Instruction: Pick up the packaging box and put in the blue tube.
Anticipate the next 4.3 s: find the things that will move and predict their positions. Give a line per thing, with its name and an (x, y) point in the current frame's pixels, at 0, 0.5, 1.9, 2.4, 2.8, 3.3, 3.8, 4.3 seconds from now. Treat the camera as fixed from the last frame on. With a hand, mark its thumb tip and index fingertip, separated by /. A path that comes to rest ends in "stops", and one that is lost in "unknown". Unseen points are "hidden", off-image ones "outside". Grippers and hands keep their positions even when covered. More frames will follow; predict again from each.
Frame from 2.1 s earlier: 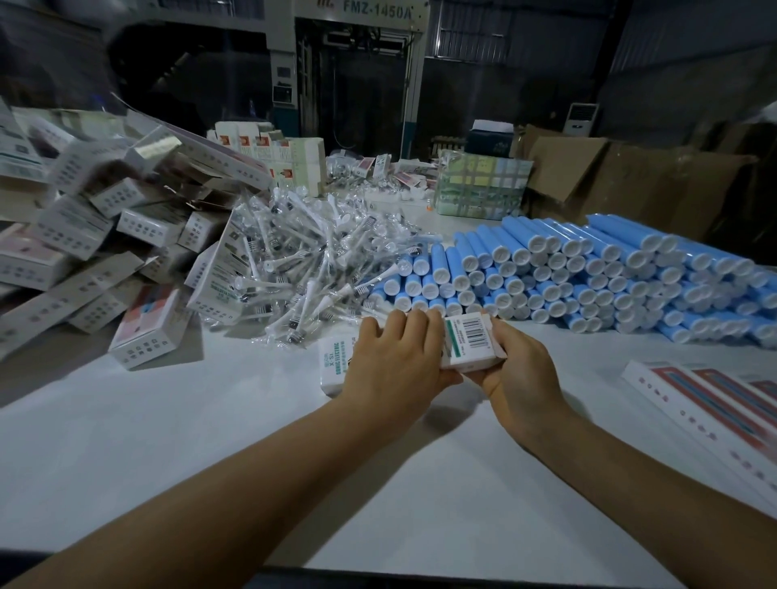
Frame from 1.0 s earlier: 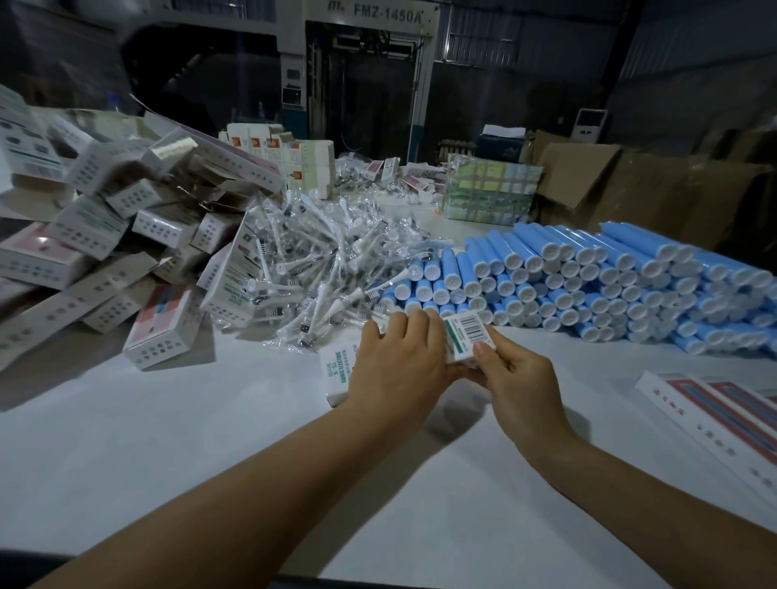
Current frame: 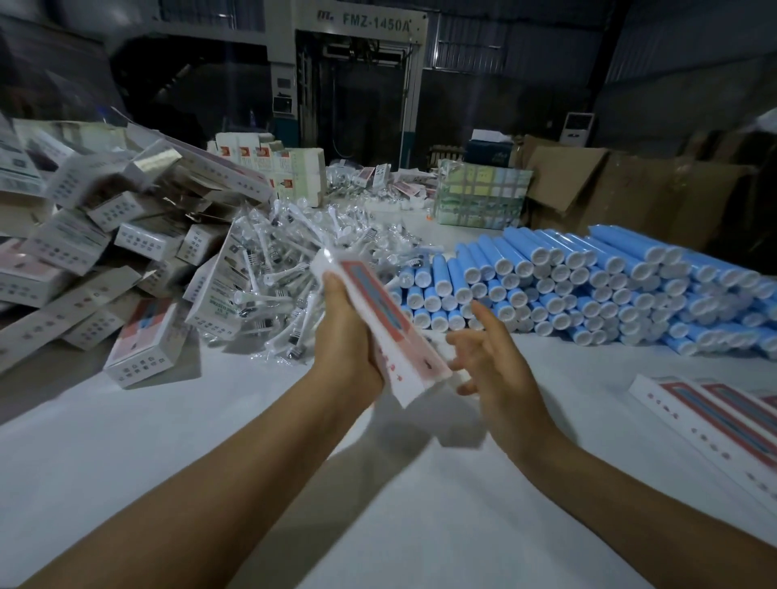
white and pink packaging box: (381, 325) (396, 339) (706, 442) stops
white and pink packaging box: (15, 164) (15, 164) (15, 164) (15, 164) outside (140, 224) (332, 307) (412, 342)
left hand: (332, 272)/(380, 288) (373, 287)/(408, 310) (422, 369)/(429, 376) (367, 293)/(371, 309) (116, 235)/(82, 196) unknown
right hand: (458, 339)/(466, 297) (414, 366)/(420, 309) (432, 351)/(442, 373) (427, 368)/(430, 384) (425, 377)/(422, 386) (422, 369)/(421, 380) (476, 304)/(440, 332) (471, 329)/(462, 330)

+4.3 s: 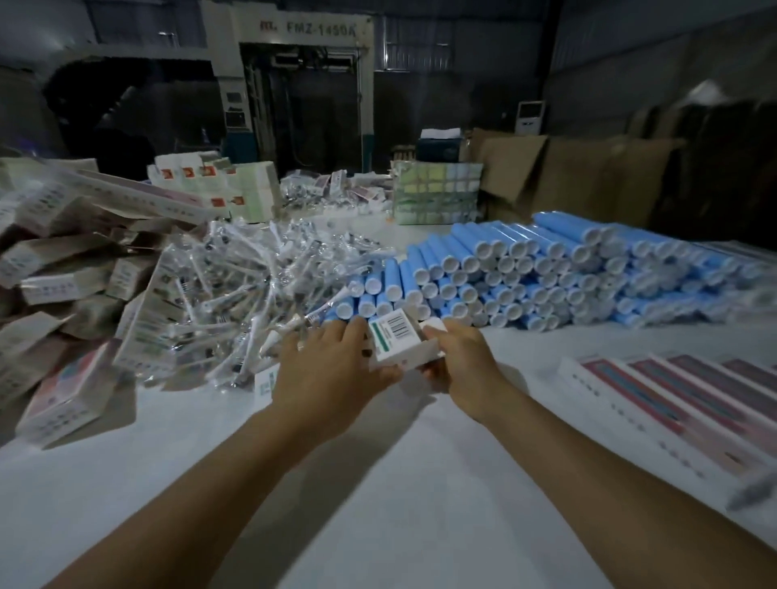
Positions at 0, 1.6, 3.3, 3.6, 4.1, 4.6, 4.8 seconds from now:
white and pink packaging box: (358, 355) (368, 370) (353, 381) (347, 366) (364, 367) (344, 358) (344, 364)
wrapped white brush head: hidden hidden (319, 291) (470, 333) (442, 338) hidden hidden
left hand: (399, 364)/(367, 324) (419, 371)/(389, 321) (396, 386)/(366, 341) (397, 366)/(365, 323) (412, 375)/(378, 325) (390, 357)/(351, 316) (397, 364)/(358, 318)
right hand: (421, 332)/(411, 335) (502, 186)/(533, 117) (318, 267)/(314, 257) (496, 308)/(502, 314) (445, 315)/(442, 331) (436, 329)/(425, 333) (422, 343)/(414, 327)

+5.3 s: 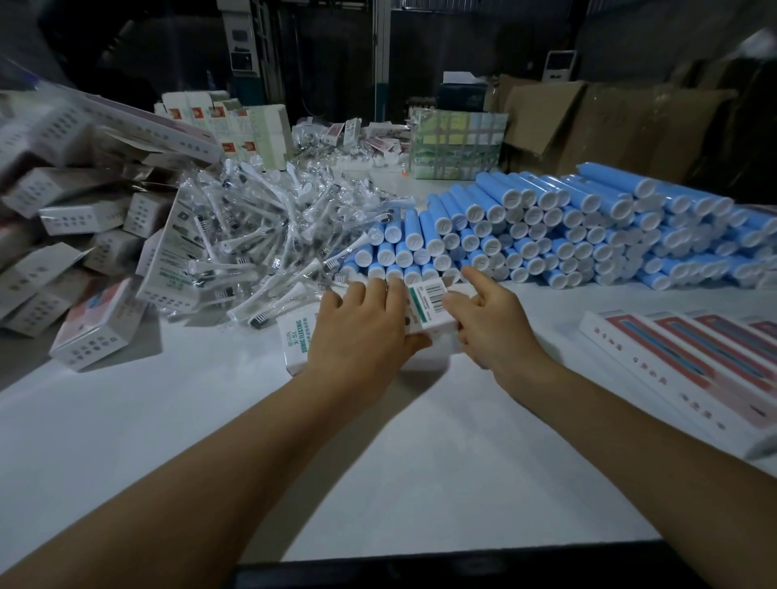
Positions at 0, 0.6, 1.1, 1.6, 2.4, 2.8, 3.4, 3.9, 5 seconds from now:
white and pink packaging box: (374, 321) (372, 317) (388, 314) (382, 318) (380, 323) (376, 317) (369, 323) (379, 324) (582, 352)
left hand: (430, 329)/(394, 267) (430, 318)/(390, 268) (446, 318)/(399, 270) (438, 320)/(391, 268) (431, 335)/(393, 280) (430, 322)/(386, 272) (437, 323)/(389, 265) (449, 316)/(398, 272) (370, 271)/(386, 273)
right hand: (444, 293)/(448, 266) (458, 274)/(455, 266) (449, 286)/(443, 275) (462, 268)/(431, 274) (458, 287)/(438, 273) (448, 292)/(445, 265) (445, 292)/(431, 281) (443, 285)/(434, 264) (594, 372)/(597, 339)

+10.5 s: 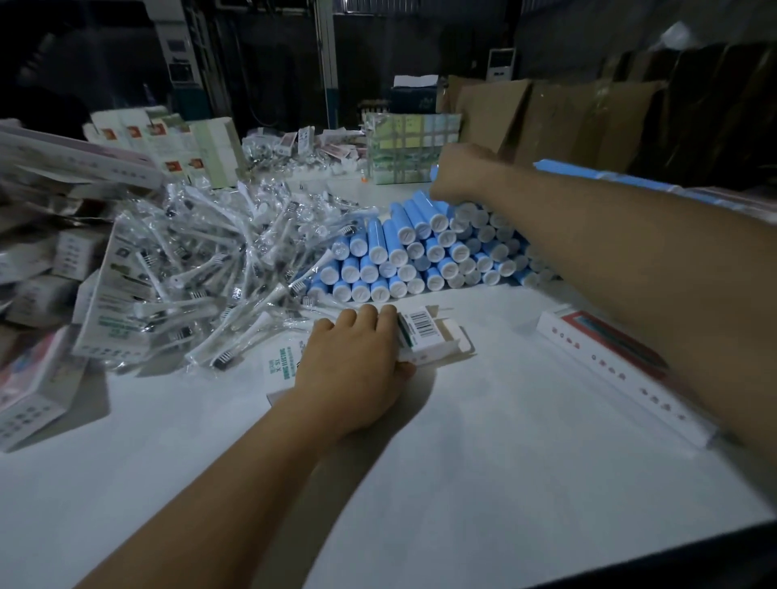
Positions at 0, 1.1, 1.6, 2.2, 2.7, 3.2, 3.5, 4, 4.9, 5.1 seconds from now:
white and pink packaging box: (362, 355) (354, 341) (356, 349) (358, 358) (358, 340) (339, 329) (338, 334) (350, 348) (370, 338) (365, 342)
wrapped white brush head: (245, 344) (245, 344) (229, 350) (448, 218) (449, 291) hidden hidden hidden hidden hidden
left hand: (416, 349)/(394, 298) (407, 339)/(376, 284) unknown
right hand: (445, 185)/(454, 179) (500, 240)/(476, 261) (238, 347)/(230, 349) (461, 199)/(476, 179) (448, 268)/(461, 275) (463, 272)/(446, 286) (426, 298)/(409, 286) (416, 306)/(414, 297) (425, 290)/(414, 279) (420, 293)/(411, 284)

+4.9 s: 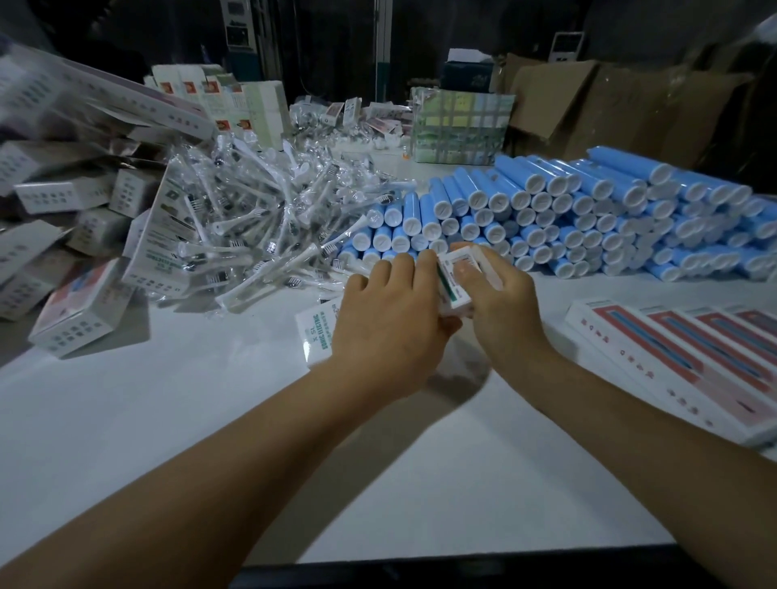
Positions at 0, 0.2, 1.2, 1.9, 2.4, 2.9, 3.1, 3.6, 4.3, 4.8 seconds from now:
white and pink packaging box: (395, 304) (389, 307) (389, 310) (374, 304) (378, 309) (386, 248) (392, 264) (450, 263) (658, 350) (640, 358)
left hand: (457, 306)/(423, 240) (454, 308)/(419, 248) (441, 320)/(418, 249) (436, 305)/(407, 237) (438, 301)/(413, 236) (365, 231)/(388, 219) (346, 302)/(382, 297) (369, 323)/(387, 322) (389, 324)/(405, 323) (365, 313)/(384, 308)
right hand: (455, 263)/(446, 250) (451, 264)/(442, 255) (470, 268)/(454, 246) (452, 278)/(444, 255) (442, 272)/(444, 238) (405, 298)/(416, 236) (412, 307)/(426, 243) (476, 311)/(464, 253) (653, 368)/(650, 325) (392, 281)/(384, 287)

